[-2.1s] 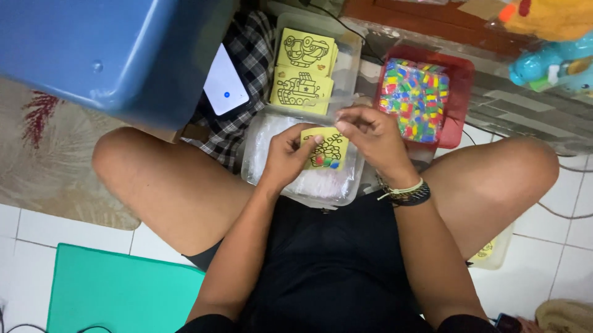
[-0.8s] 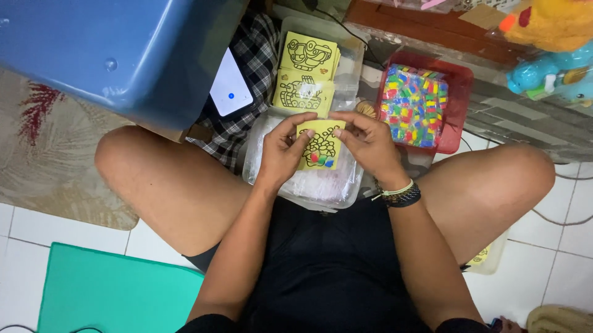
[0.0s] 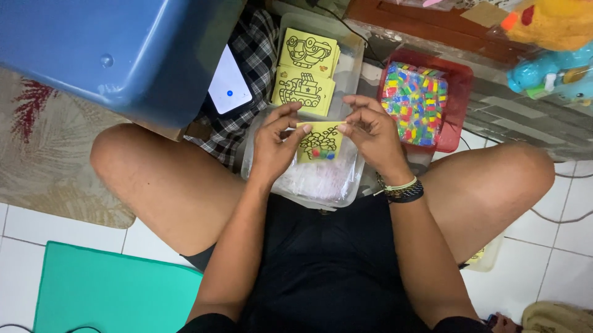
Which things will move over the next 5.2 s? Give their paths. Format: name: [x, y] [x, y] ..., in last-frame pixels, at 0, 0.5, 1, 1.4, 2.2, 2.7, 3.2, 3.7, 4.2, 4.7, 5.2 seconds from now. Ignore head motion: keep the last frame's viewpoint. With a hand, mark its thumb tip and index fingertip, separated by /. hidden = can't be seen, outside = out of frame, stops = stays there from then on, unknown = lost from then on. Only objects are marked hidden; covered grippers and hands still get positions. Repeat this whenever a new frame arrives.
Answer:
bagged yellow grape picture card: [319, 142] [325, 138] [405, 121] [534, 183] [432, 201] hidden hidden hidden hidden hidden hidden
small clear plastic bag: hidden hidden hidden hidden hidden hidden [330, 146] [335, 139] [334, 131] [334, 129] [344, 159]
left hand: [309, 126]/[303, 127] [307, 134]/[302, 127] [343, 159]/[341, 148] [333, 169]/[338, 143] [337, 159]/[344, 143] [318, 152]/[321, 136] [330, 149]/[338, 130] [330, 133]/[313, 99] [321, 123]/[318, 113] [305, 110]/[300, 102] [341, 162]/[342, 136]
right hand: [337, 128]/[341, 125] [340, 126]/[343, 121] [407, 117]/[414, 113] [471, 177]/[484, 177] [444, 212]/[447, 202] [493, 212]/[489, 213] [397, 125]/[399, 104] [346, 125]/[348, 123] [347, 123]/[360, 101] [367, 115]/[367, 112] [339, 147]/[337, 144]

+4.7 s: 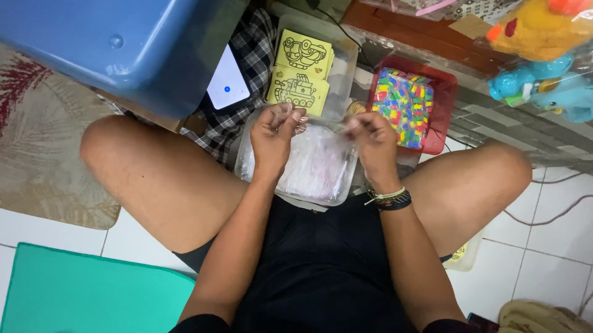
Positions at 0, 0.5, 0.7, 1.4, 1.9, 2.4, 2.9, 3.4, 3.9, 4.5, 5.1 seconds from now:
small clear plastic bag: [322, 132] [332, 161] [335, 146] [329, 146] [332, 144] [319, 141] [322, 127] [317, 124] [318, 126] [320, 130] [316, 133]
left hand: [296, 114]/[291, 106] [328, 163]/[329, 139] [325, 145]/[331, 140] [324, 140]/[322, 130] [325, 149]/[329, 140] [313, 141]/[317, 132] [313, 132]/[316, 126] [310, 130]/[313, 125] [310, 131]/[314, 125] [313, 134]/[317, 130] [307, 139]/[311, 131]
right hand: [352, 120]/[353, 118] [327, 149]/[325, 146] [341, 136]/[344, 123] [330, 144]/[334, 128] [338, 135]/[340, 130] [323, 64]/[317, 50] [309, 53]/[304, 45] [302, 58]/[321, 48] [302, 67]/[306, 51] [315, 101]/[298, 69] [311, 85]/[304, 86]

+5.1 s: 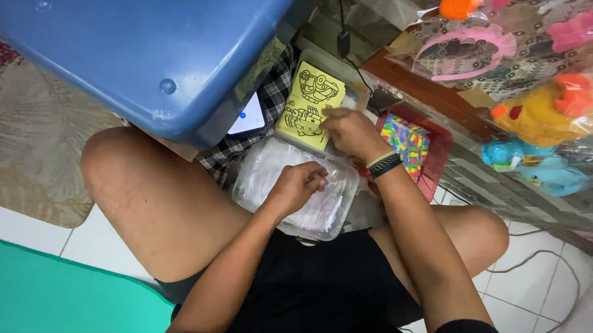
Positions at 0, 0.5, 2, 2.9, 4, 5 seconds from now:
yellow tank picture card: [305, 122] [379, 131] [360, 155] [326, 178] [322, 190] [311, 167]
small clear plastic bag: [330, 180] [331, 179] [331, 190] [332, 188] [338, 194] [316, 166]
left hand: [321, 185]/[325, 178] [327, 182]/[328, 172] [330, 186]/[334, 175] [330, 184]/[330, 178] [326, 184]/[328, 171] [312, 163]/[310, 154]
right hand: [331, 130]/[323, 129] [411, 149]/[422, 131] [396, 161]/[400, 147] [357, 182]/[358, 171] [357, 178]/[355, 176] [378, 175]/[383, 168]

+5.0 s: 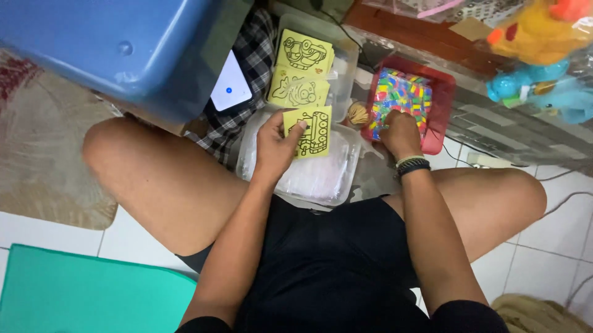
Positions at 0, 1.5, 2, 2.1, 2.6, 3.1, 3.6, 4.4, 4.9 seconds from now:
yellow tank picture card: [309, 132] [333, 149] [326, 148] [326, 146] [333, 146] [335, 148] [330, 144] [312, 142] [315, 147]
small clear plastic bag: [308, 127] [334, 145] [327, 143] [327, 141] [334, 141] [336, 142] [330, 138] [313, 133] [316, 139]
small multicolored sand packet: hidden [369, 134] [352, 133] [332, 138] [335, 156] [327, 159] [323, 157] [306, 156] [306, 160]
left hand: [303, 124]/[300, 116] [326, 148]/[330, 139] [323, 145]/[323, 132] [322, 143]/[323, 130] [324, 142]/[322, 121] [324, 140]/[322, 116] [323, 133]/[324, 110] [300, 127]/[305, 109] [306, 127]/[310, 116]
right hand: [383, 131]/[387, 123] [375, 130]/[372, 128] [367, 134]/[362, 121] [371, 122]/[377, 97] [350, 133]/[346, 134] [353, 119]/[352, 128] [345, 131]/[339, 117] [347, 128]/[347, 124] [347, 122]/[347, 121]

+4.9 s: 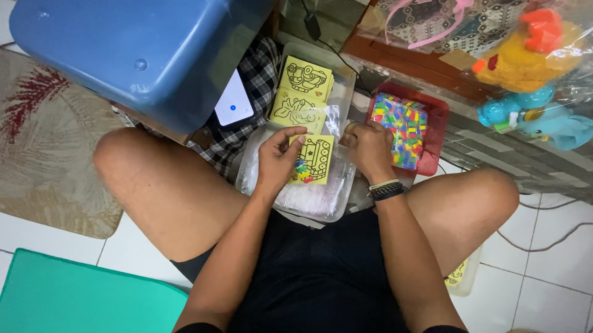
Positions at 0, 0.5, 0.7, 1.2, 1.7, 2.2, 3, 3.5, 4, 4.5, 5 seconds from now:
yellow tank picture card: [311, 159] [314, 159] [313, 159] [313, 164] [323, 170] [325, 170] [327, 170] [324, 166] [325, 158] [330, 161] [328, 156]
small clear plastic bag: [312, 152] [315, 152] [315, 153] [314, 159] [325, 165] [326, 165] [328, 164] [325, 161] [325, 154] [329, 156] [327, 152]
thin wooden stick: hidden hidden hidden [372, 129] [354, 142] [342, 147] [341, 147] hidden hidden hidden hidden
left hand: [303, 141]/[307, 131] [302, 141]/[292, 116] [307, 141]/[310, 131] [305, 143]/[308, 137] [319, 150]/[319, 145] [322, 153]/[322, 146] [328, 154]/[327, 148] [323, 149]/[323, 144] [319, 145]/[321, 139] [323, 152]/[320, 137] [318, 150]/[318, 135]
right hand: [346, 139]/[346, 138] [348, 134]/[348, 133] [347, 134]/[349, 134] [384, 121]/[382, 119] [365, 137]/[364, 133] [345, 140]/[342, 138] [344, 142]/[342, 138] [339, 139]/[339, 129] [338, 145]/[336, 148] [337, 144]/[335, 151] [331, 146]/[332, 152]

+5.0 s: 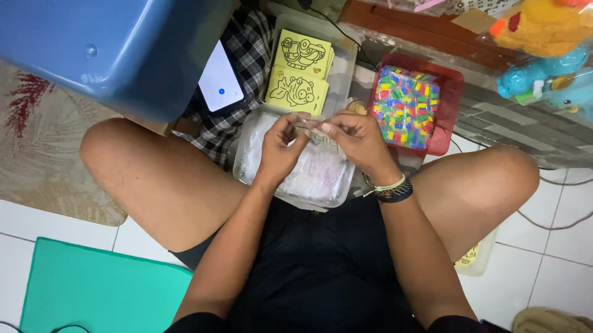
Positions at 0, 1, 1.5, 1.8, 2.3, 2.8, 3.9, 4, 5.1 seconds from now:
yellow tank picture card: [322, 140] [313, 137] [311, 137] [313, 139] [316, 130] [310, 137] [322, 131] [326, 124] [500, 245]
small clear plastic bag: [320, 135] [313, 135] [311, 137] [313, 139] [316, 130] [310, 137] [322, 131] [326, 124] [500, 245]
small multicolored sand packet: hidden [306, 148] [304, 145] [306, 147] [309, 138] [306, 147] [326, 143] [327, 143] [490, 244]
left hand: [311, 133]/[311, 117] [303, 126]/[300, 109] [301, 127]/[299, 113] [302, 129]/[299, 117] [303, 124]/[298, 122] [304, 131]/[301, 123] [308, 138]/[302, 129] [309, 140]/[304, 130] [330, 145]/[333, 140]
right hand: [322, 128]/[324, 135] [324, 124]/[318, 106] [329, 126]/[323, 115] [331, 126]/[325, 121] [329, 119]/[331, 116] [325, 123]/[327, 118] [353, 125]/[354, 123] [354, 125]/[354, 123] [513, 258]/[512, 258]

